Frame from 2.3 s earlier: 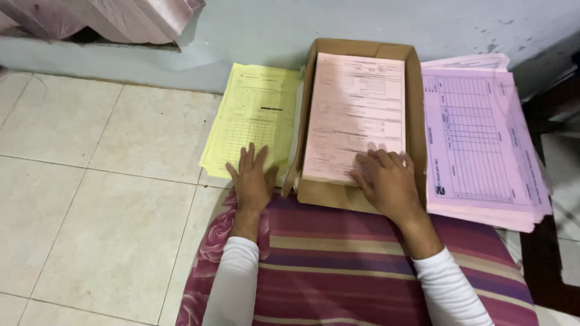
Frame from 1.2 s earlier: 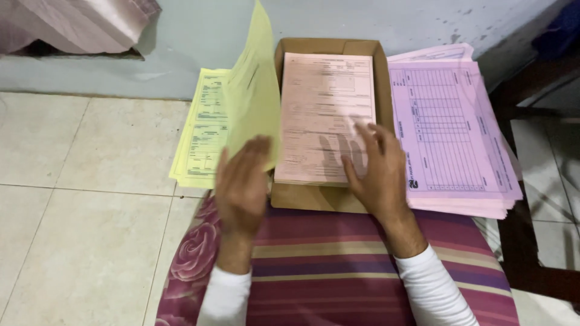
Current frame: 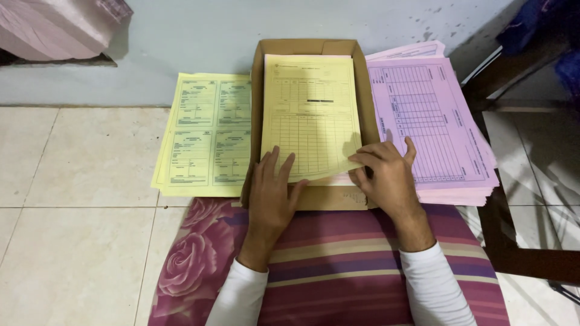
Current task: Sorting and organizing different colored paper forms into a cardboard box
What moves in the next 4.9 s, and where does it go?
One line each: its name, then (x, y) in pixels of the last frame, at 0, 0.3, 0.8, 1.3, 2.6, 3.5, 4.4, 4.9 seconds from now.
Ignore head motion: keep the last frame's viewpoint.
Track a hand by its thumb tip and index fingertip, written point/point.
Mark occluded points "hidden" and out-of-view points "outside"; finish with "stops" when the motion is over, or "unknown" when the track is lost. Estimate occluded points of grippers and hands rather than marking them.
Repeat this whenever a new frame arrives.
right hand: (359, 169)/(353, 163) (356, 172)/(349, 162) (353, 175)/(345, 165) (341, 189)/(339, 168) (389, 161)/(405, 136) (389, 159)/(407, 133) (391, 180)/(408, 134) (436, 169)/(437, 133)

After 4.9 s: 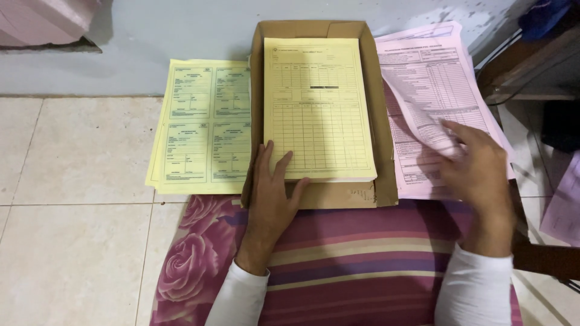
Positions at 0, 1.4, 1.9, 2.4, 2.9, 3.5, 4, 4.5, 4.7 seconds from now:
pink checklist form: (435, 104) (338, 116) (328, 111) (317, 116) (297, 131) stops
yellow four-panel form: (210, 121) (210, 121) (210, 121) (210, 121) (210, 121) (210, 121) (210, 121) (188, 147) (190, 150)
left hand: (306, 178)/(291, 152) (331, 196)/(303, 159) (310, 187)/(302, 168) (304, 196)/(293, 171) (235, 223)/(224, 201) (204, 215)/(162, 186) (202, 210)/(172, 182) (208, 202)/(187, 177) (213, 210)/(191, 180)
right hand: (444, 161)/(445, 124) (332, 201)/(339, 161) (337, 194)/(343, 160) (335, 196)/(342, 159) (318, 217)/(323, 182) (288, 227)/(292, 195) (295, 225)/(301, 193) (307, 221)/(312, 190) (316, 222)/(321, 190)

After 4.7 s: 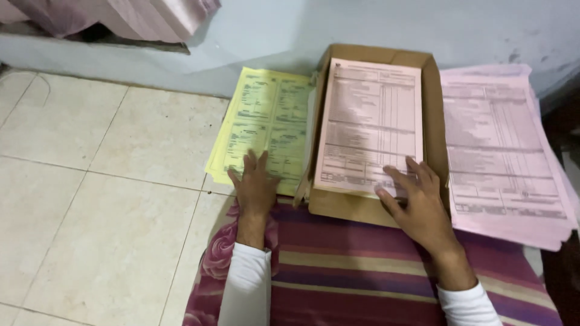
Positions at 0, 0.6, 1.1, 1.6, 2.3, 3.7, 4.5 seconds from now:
yellow four-panel form: (269, 127) (248, 132) (236, 122) (359, 141) (373, 126) (380, 115) (380, 115)
left hand: (279, 180)/(266, 151) (244, 182)/(254, 169) (248, 157)/(244, 174) (368, 190)/(382, 178) (382, 198)/(366, 167) (370, 184)/(365, 158) (371, 182)/(366, 156)
right hand: (378, 195)/(384, 169) (373, 187)/(378, 163) (400, 184)/(398, 163) (414, 190)/(412, 190) (425, 197)/(418, 168) (464, 186)/(481, 153) (463, 185)/(478, 152)

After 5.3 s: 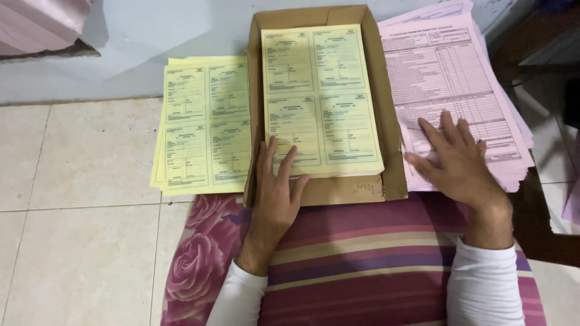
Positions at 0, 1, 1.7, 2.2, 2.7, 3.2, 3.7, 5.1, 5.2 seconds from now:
pink checklist form: (444, 95) (384, 80) (318, 111) (304, 106) (300, 99) stops
left hand: (307, 175)/(296, 147) (299, 176)/(273, 141) (300, 190)/(282, 144) (306, 188)/(274, 146) (295, 179)/(273, 147) (288, 177)/(277, 146) (289, 177)/(276, 146) (201, 188)/(207, 156) (197, 184)/(203, 159)
right hand: (411, 157)/(422, 118) (404, 146)/(387, 135) (311, 191)/(311, 147) (315, 185)/(327, 143) (322, 179)/(327, 143) (324, 178)/(330, 148) stops

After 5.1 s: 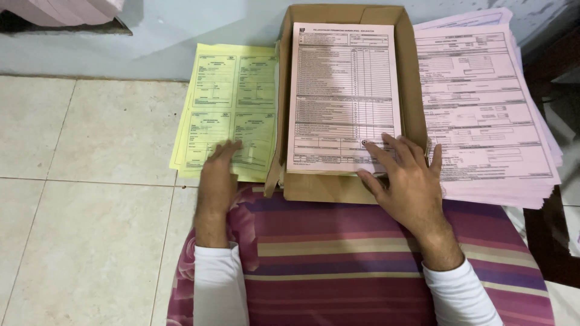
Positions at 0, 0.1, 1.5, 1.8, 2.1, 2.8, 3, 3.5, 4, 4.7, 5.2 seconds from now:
yellow four-panel form: (232, 110) (232, 111) (271, 82) (314, 99) (318, 102) (344, 104) (343, 105) (347, 99) (349, 95) stops
pink form with boxed sections: (478, 106) (478, 106) (478, 106) (478, 106) (478, 106) (478, 106) (478, 106) (478, 106) (478, 106) (478, 106) (489, 102)
left hand: (232, 175)/(241, 144) (228, 171)/(237, 147) (274, 156)/(289, 134) (343, 172)/(360, 154) (352, 179)/(368, 161) (306, 166)/(326, 147) (312, 167)/(322, 139) (343, 177)/(317, 136) (337, 175)/(321, 138) (330, 170)/(326, 143) (332, 171)/(327, 143)
right hand: (360, 174)/(368, 148) (360, 174)/(368, 147) (362, 170)/(377, 130) (361, 169)/(368, 138) (360, 188)/(359, 153) (399, 163)/(389, 157) (394, 168)/(388, 160) (395, 166)/(386, 157) (384, 178)/(382, 158) (465, 163)/(469, 127) (448, 168)/(461, 130)

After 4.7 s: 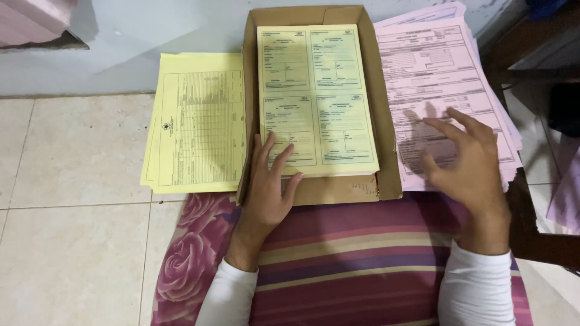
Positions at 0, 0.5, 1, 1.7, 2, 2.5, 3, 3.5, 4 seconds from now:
pink form with boxed sections: (440, 96) (441, 95) (445, 90) (349, 106) (334, 109) (321, 99) (319, 94) (314, 93) (314, 93)
left hand: (300, 173)/(294, 146) (302, 173)/(296, 146) (301, 174)/(295, 146) (314, 181)/(289, 131) (314, 186)/(297, 137) (312, 179)/(301, 145) (302, 172)/(299, 143) (212, 179)/(206, 138) (226, 188)/(218, 156)
right hand: (427, 155)/(427, 120) (412, 161)/(421, 123) (487, 128)/(481, 124) (330, 168)/(324, 160) (328, 192)/(335, 156) (346, 189)/(349, 149) (349, 177)/(351, 147) (345, 174)/(347, 149) (346, 173)/(347, 151)

